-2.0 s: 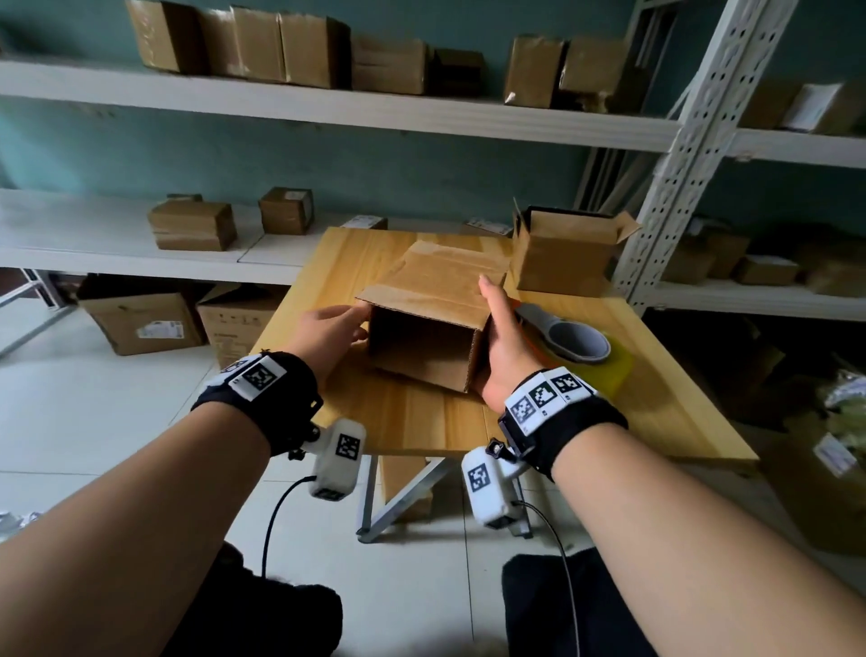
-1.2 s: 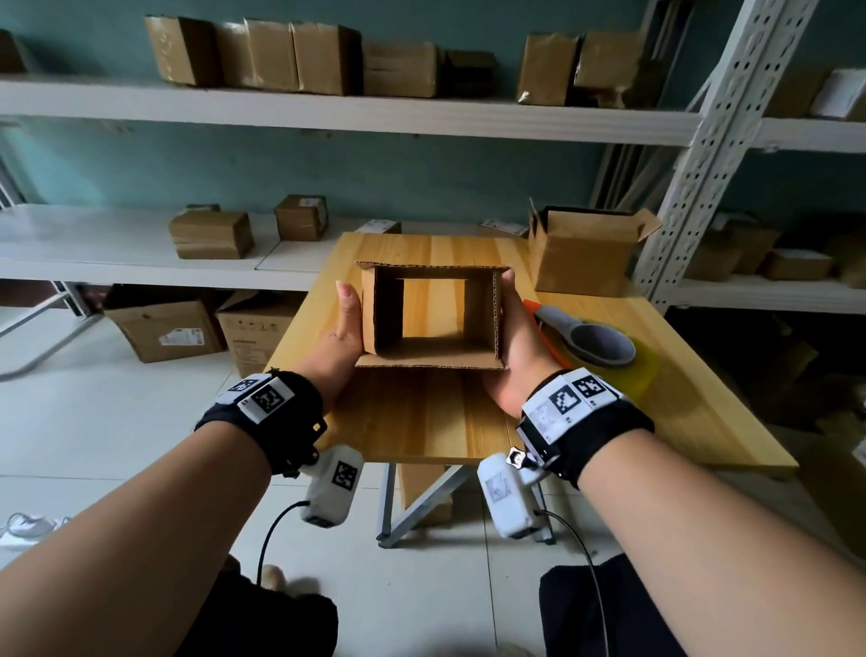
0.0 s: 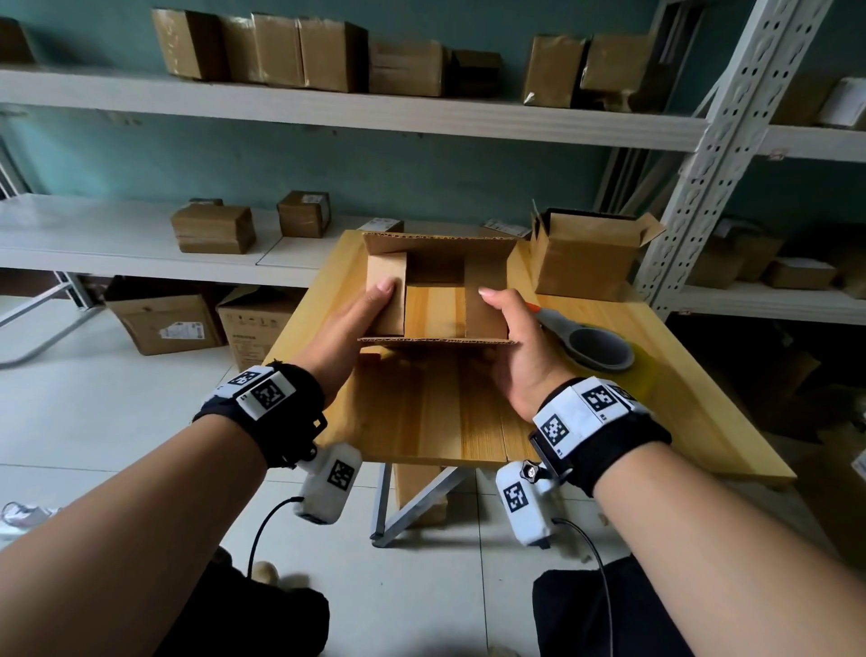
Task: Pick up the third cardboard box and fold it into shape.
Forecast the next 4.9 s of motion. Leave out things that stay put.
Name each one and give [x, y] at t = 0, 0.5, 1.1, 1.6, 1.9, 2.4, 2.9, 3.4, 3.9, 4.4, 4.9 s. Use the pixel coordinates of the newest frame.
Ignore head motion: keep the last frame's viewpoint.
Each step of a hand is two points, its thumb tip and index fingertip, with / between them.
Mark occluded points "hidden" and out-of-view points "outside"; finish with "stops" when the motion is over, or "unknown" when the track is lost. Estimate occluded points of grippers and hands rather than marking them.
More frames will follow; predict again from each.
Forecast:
small brown cardboard box: [437, 290] [438, 291] [429, 299] [423, 312] [424, 313] [422, 312] [428, 315] [430, 316] [430, 317] [428, 320] [426, 338]
left hand: [397, 275]/[411, 300] [390, 271]/[400, 267] [359, 270]/[363, 224] [354, 279]/[375, 268] [351, 270]/[377, 268] [332, 223]/[388, 265] [384, 248]/[386, 268] [384, 255]/[372, 222] [375, 252]/[385, 235] [373, 258]/[387, 239] [362, 263]/[391, 248]
right hand: [472, 287]/[458, 304] [474, 274]/[477, 277] [477, 279]/[496, 221] [475, 280]/[469, 262] [491, 255]/[462, 262] [470, 265]/[464, 259] [500, 250]/[474, 270] [487, 267]/[472, 261] [487, 263]/[472, 249] [487, 268]/[471, 260] [486, 273]/[463, 268]

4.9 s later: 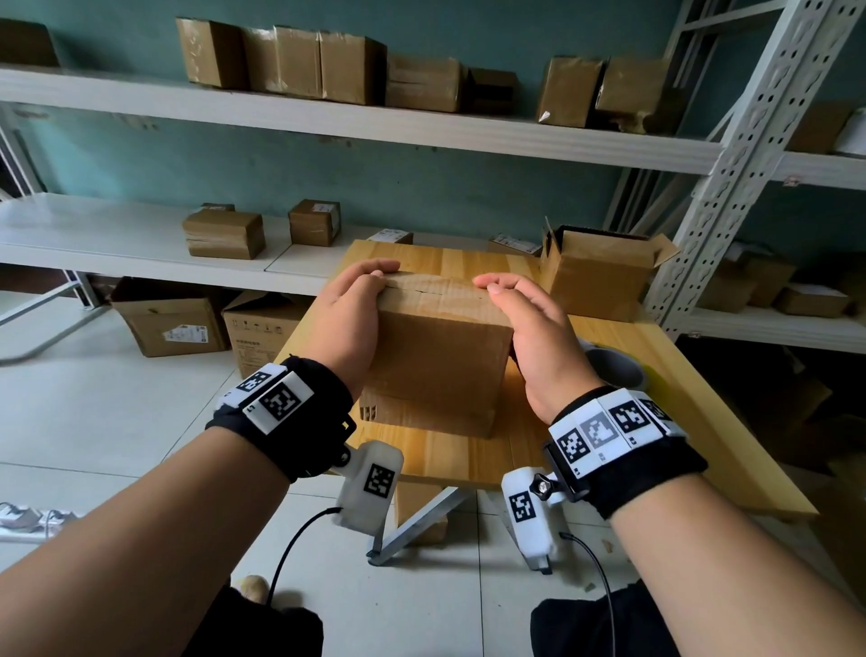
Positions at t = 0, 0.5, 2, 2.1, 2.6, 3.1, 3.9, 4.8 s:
small brown cardboard box: [436, 352] [432, 356] [449, 365] [456, 367] [469, 357] [453, 320] stops
orange tape dispenser with tape roll: [616, 370] [616, 370] [616, 370] [616, 370] [616, 370] [616, 370] [569, 362] [607, 388]
left hand: [374, 274]/[404, 260] [368, 281]/[404, 269] [430, 335]/[464, 315] [446, 329]/[464, 313] [460, 301]/[480, 298] [492, 338]/[500, 348] [540, 327]/[556, 365] [529, 323]/[550, 367]
right hand: [500, 288]/[477, 283] [475, 285]/[461, 282] [470, 313]/[471, 289] [466, 317]/[478, 289] [486, 313]/[499, 277] [504, 309]/[548, 270] [554, 377]/[578, 351] [584, 373]/[600, 345]

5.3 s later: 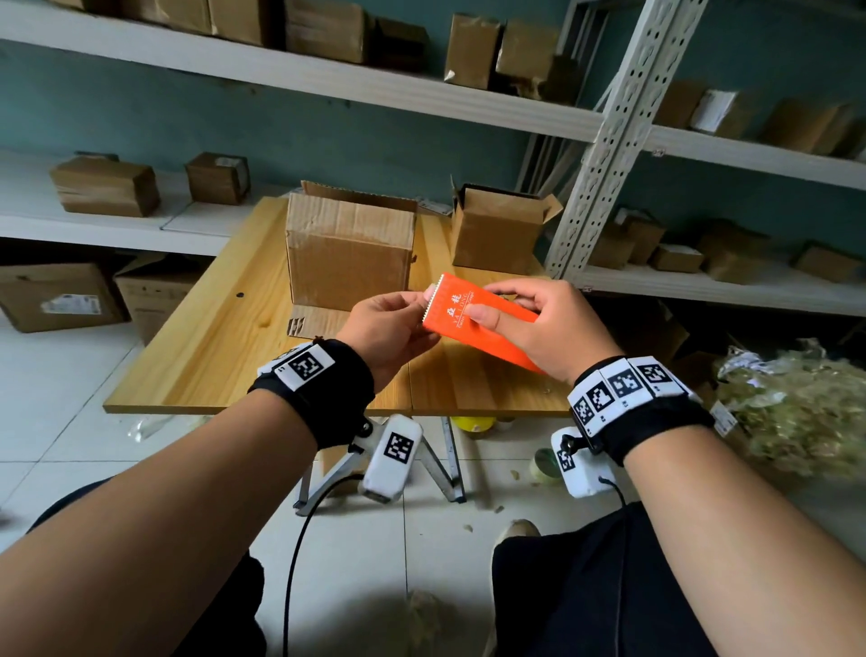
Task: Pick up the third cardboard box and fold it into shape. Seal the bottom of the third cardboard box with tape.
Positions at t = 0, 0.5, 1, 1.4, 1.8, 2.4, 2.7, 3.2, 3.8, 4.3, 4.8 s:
orange tape dispenser with tape roll: [483, 322] [477, 334] [465, 337] [476, 347] [483, 348] [475, 354] [491, 362] [491, 342] [460, 323] [454, 320] [470, 323]
strip of clear tape: hidden hidden hidden [366, 300] [363, 300] [353, 306] [352, 312] [363, 294] [391, 305] [420, 341] [386, 305]
left hand: [433, 296]/[442, 307] [420, 303]/[429, 314] [405, 298]/[407, 308] [318, 266]/[316, 274] [294, 250]/[296, 257] [283, 259]/[286, 266] [264, 261]/[262, 262] [281, 256]/[280, 258] [364, 293]/[370, 305] [407, 360]/[414, 348] [375, 279]/[370, 290]
right hand: [473, 306]/[482, 289] [460, 336]/[473, 300] [447, 340]/[460, 300] [456, 351]/[473, 310] [466, 349]/[484, 308] [463, 356]/[474, 311] [479, 368]/[490, 318] [473, 334]/[498, 305] [443, 314]/[481, 289] [436, 306]/[476, 291] [451, 304]/[494, 292]

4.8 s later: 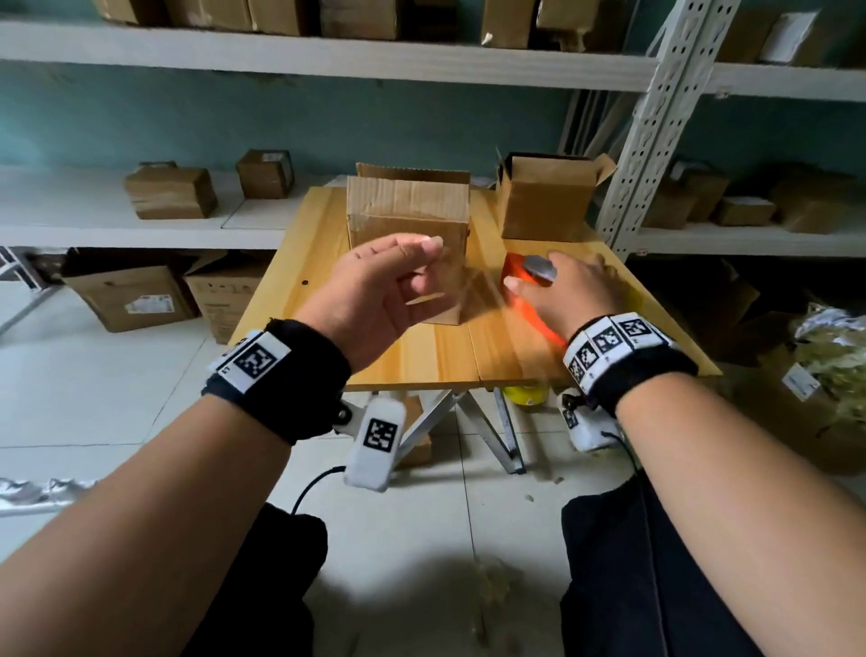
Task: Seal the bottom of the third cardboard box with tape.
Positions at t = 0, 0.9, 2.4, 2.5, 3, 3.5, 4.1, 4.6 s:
orange tape dispenser with tape roll: [536, 291] [609, 293] stops
strip of clear tape: [457, 278] [412, 271] [416, 258] [416, 262] [409, 268] [404, 253] [392, 230] [400, 235]
left hand: [445, 254]/[442, 265] [337, 221]/[350, 239] [371, 247]/[353, 224] [395, 261]/[371, 232] [409, 258]/[365, 243] [346, 215]/[331, 225] [306, 216]/[291, 189] [317, 222]/[317, 229]
right hand: [509, 276]/[550, 260] [479, 291]/[469, 313] [487, 266]/[484, 265] [468, 281]/[462, 268] [417, 324]/[421, 268] [458, 282]/[464, 268] [488, 233]/[496, 225] [490, 238]/[495, 241]

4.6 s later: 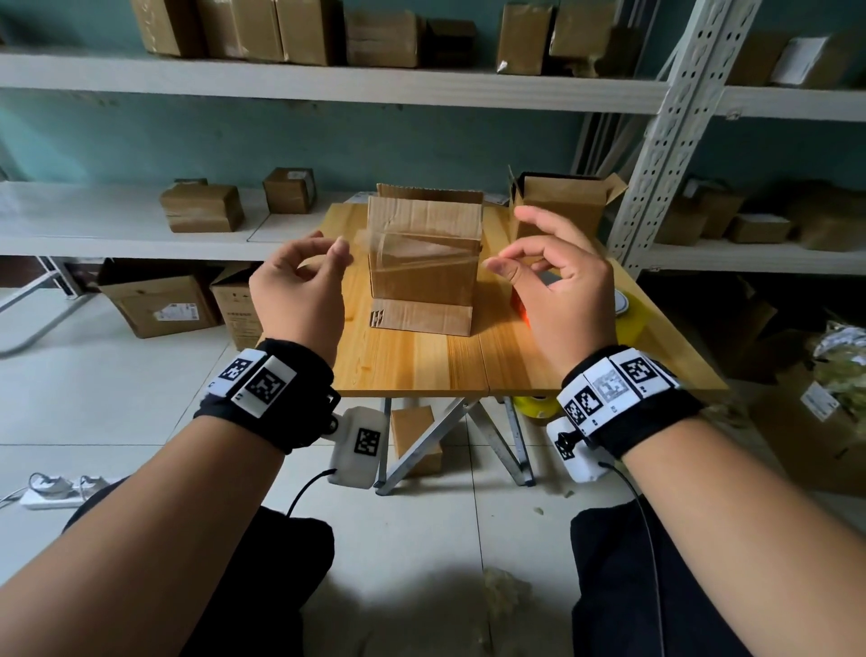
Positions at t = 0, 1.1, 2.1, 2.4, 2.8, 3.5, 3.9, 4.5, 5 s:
strip of clear tape: [417, 252] [425, 154] [432, 194] [429, 194] [428, 197] [409, 201] [409, 207] [412, 218] [416, 220]
left hand: [341, 240]/[340, 246] [355, 152]/[353, 156] [386, 175]/[386, 173] [381, 189]/[381, 186] [390, 192]/[389, 190] [363, 192]/[357, 190] [360, 208]/[357, 212] [362, 222]/[357, 227] [369, 227]/[367, 231]
right hand: [500, 256]/[505, 258] [496, 148]/[506, 158] [477, 205]/[466, 221] [481, 193]/[477, 208] [459, 198]/[463, 205] [459, 199]/[478, 207] [461, 202]/[482, 208] stops

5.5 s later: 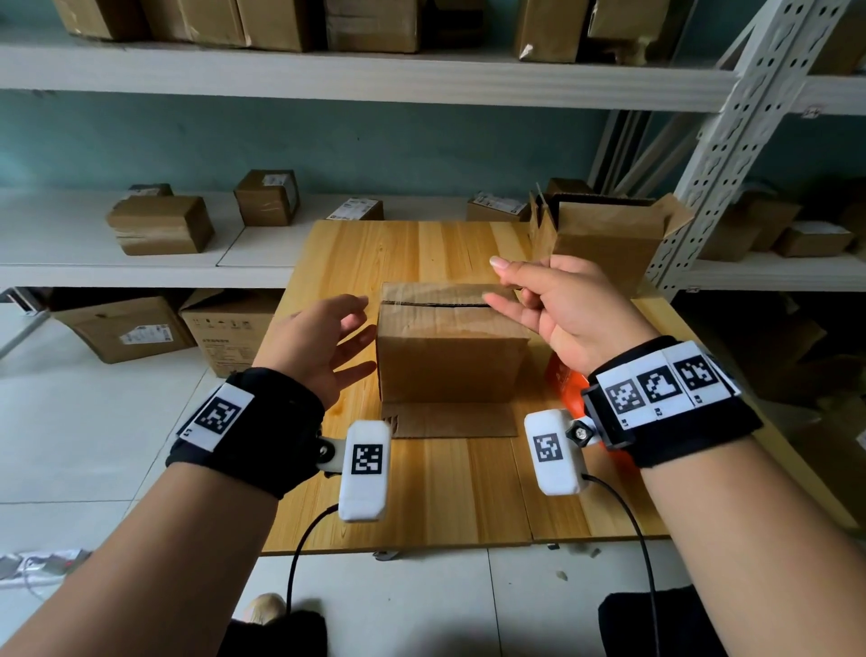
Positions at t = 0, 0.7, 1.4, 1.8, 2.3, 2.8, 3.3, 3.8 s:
small brown cardboard box: [451, 356] [450, 355] [450, 355] [449, 357] [449, 356] [432, 356] stops
left hand: [367, 302]/[367, 300] [380, 316]/[382, 316] [382, 317]/[384, 317] [381, 317]/[380, 312] [380, 304]/[372, 313] [353, 304]/[361, 291] [401, 269]/[401, 279] [428, 324]/[394, 285]
right hand: [495, 266]/[512, 271] [491, 266]/[504, 266] [493, 264]/[502, 270] [494, 263]/[505, 269] [489, 266]/[502, 267] [485, 259]/[494, 268] [490, 261]/[492, 272] [481, 250]/[487, 268]

